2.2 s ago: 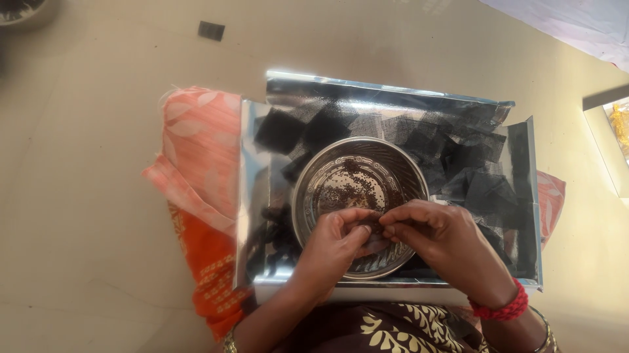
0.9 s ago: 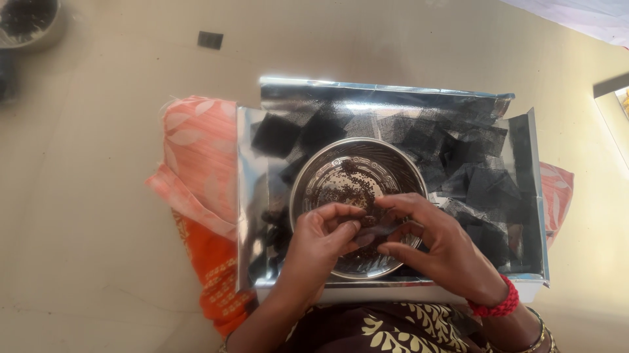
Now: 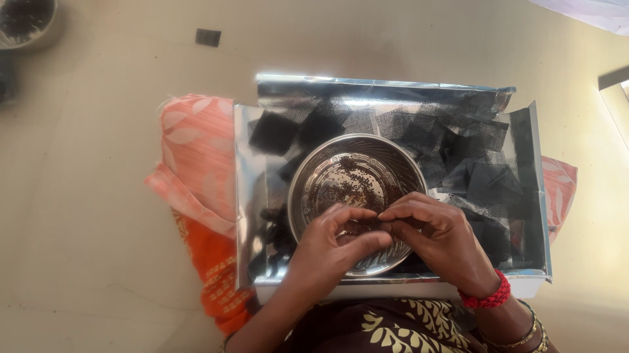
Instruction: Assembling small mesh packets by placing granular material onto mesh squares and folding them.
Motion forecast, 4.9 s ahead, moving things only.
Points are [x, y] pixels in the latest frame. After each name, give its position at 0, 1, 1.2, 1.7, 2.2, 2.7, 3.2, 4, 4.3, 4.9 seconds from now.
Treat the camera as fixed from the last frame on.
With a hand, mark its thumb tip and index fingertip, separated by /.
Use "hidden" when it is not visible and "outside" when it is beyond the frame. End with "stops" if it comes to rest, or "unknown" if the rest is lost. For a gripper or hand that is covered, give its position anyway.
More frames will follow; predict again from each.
black mesh square: [374, 226] [387, 220] [387, 225] [385, 226] [384, 223] [380, 226] [382, 233] [386, 229] [388, 235] [391, 229]
left hand: [379, 235]/[377, 225] [377, 234]/[375, 207] [374, 229]/[371, 212] [377, 230]/[379, 216] [377, 228]/[377, 222] [375, 227]/[377, 219] [377, 235]/[378, 228] [376, 229]/[381, 224] [382, 239]/[385, 232] [379, 230]/[386, 221]
right hand: [389, 229]/[382, 219] [395, 223]/[385, 216] [393, 226]/[381, 219] [390, 227]/[380, 221] [391, 222]/[381, 219] [390, 232]/[383, 224] [396, 244]/[385, 229] [397, 239]/[395, 232] [398, 241]/[395, 233] [403, 235]/[402, 229]

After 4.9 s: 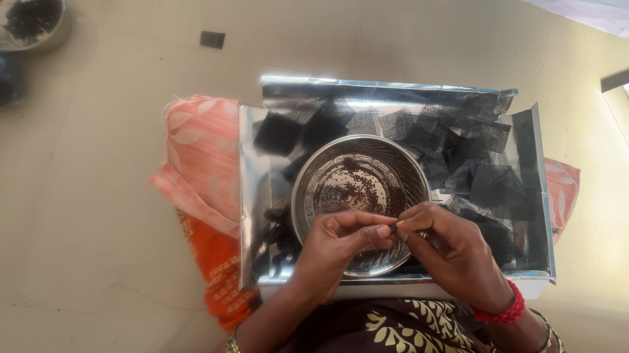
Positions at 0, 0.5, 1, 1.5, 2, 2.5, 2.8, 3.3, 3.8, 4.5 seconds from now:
black mesh square: hidden hidden hidden hidden hidden hidden [513, 180] [448, 184] [392, 206] [355, 204]
left hand: [381, 230]/[388, 221] [390, 243]/[390, 233] [379, 236]/[380, 227] [379, 242]/[384, 231] [294, 211]/[294, 199] [283, 226]/[275, 191] [283, 220]/[278, 196] [446, 197]/[433, 177] [384, 200]/[385, 203] [332, 193]/[341, 189]
right hand: [404, 236]/[404, 230] [401, 241]/[398, 238] [400, 237]/[397, 233] [392, 243]/[392, 238] [453, 185]/[463, 172] [502, 181]/[515, 165] [536, 183]/[536, 168] [482, 190]/[478, 183] [551, 158]/[556, 148] [368, 254]/[369, 237]

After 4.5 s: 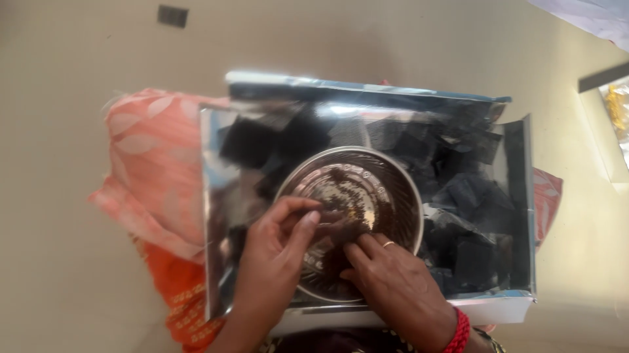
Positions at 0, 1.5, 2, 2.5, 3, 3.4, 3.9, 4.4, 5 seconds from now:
black mesh square: [339, 227] [361, 245] [356, 244] [359, 245] [362, 247] [366, 246] [369, 247] [373, 243] [380, 244]
left hand: [315, 215]/[324, 208] [356, 235]/[369, 226] [354, 235]/[370, 228] [354, 238]/[372, 228] [356, 239]/[373, 229] [356, 239]/[373, 229] [358, 241]/[375, 231] [364, 245]/[375, 227] [380, 260]/[378, 237]
right hand: [350, 276]/[352, 256] [382, 247]/[374, 236] [380, 252]/[371, 238] [385, 249]/[375, 233] [407, 241]/[397, 227] [399, 253]/[377, 237] [384, 272]/[377, 227] [390, 255]/[388, 242] [395, 257]/[392, 245]

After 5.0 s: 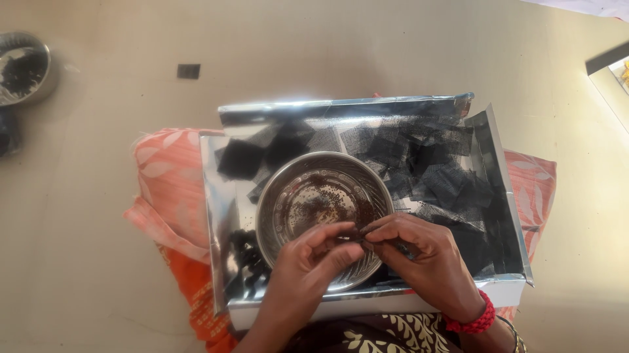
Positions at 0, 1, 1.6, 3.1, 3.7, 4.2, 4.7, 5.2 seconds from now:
black mesh square: [358, 236] [355, 238] [356, 245] [356, 246] [350, 250] [354, 260] [361, 252] [361, 252]
left hand: [354, 249]/[357, 231] [353, 256]/[351, 235] [348, 254]/[347, 238] [349, 246]/[352, 240] [343, 251]/[342, 237] [345, 261]/[344, 251] [360, 264]/[353, 253] [345, 253]/[340, 242]
right hand: [374, 248]/[370, 237] [365, 249]/[359, 240] [367, 244]/[360, 236] [362, 249]/[355, 242] [359, 254]/[352, 243] [374, 271]/[352, 261] [371, 251]/[369, 235] [372, 280]/[335, 244]

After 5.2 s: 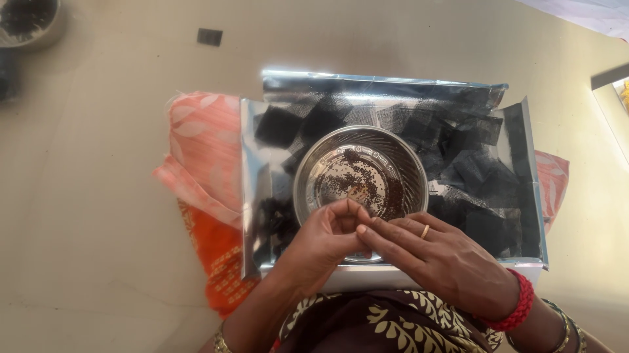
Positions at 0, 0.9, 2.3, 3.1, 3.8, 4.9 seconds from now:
black mesh square: hidden hidden hidden hidden [433, 125] [353, 210]
left hand: [372, 233]/[365, 223] [381, 241]/[372, 228] [379, 255]/[369, 232] [285, 217]/[278, 198] [284, 210]/[281, 201] [343, 199]/[344, 196]
right hand: [396, 261]/[365, 223] [402, 231]/[395, 202] [381, 267]/[366, 224] [387, 134]/[404, 106] [442, 128]/[437, 127] [381, 224]/[375, 207]

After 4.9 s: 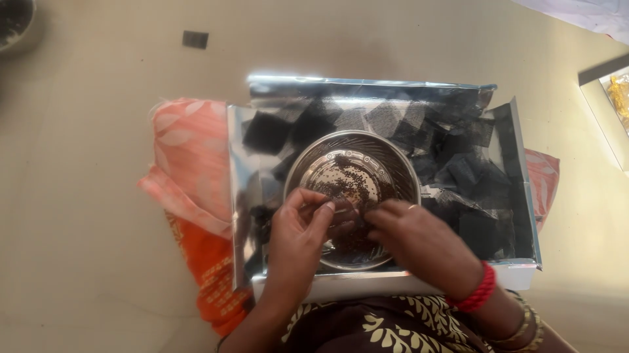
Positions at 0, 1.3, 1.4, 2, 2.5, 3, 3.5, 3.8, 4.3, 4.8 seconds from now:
black mesh square: [343, 215] [362, 231] [361, 231] [361, 229] [362, 229] [363, 227] [364, 227] [361, 222] [363, 219] [366, 218]
left hand: [332, 204]/[334, 201] [356, 222]/[369, 212] [356, 223]/[369, 212] [356, 221]/[370, 212] [355, 223]/[368, 214] [359, 222]/[369, 211] [359, 220]/[371, 215] [352, 215]/[360, 206] [352, 213]/[358, 203] [354, 217]/[365, 214]
right hand: [372, 228]/[365, 211] [380, 224]/[368, 217] [380, 225]/[369, 218] [379, 228]/[368, 216] [380, 227]/[370, 214] [378, 225]/[375, 211] [378, 221]/[376, 210] [380, 233]/[377, 205] [380, 231]/[376, 218] [381, 229]/[377, 219]

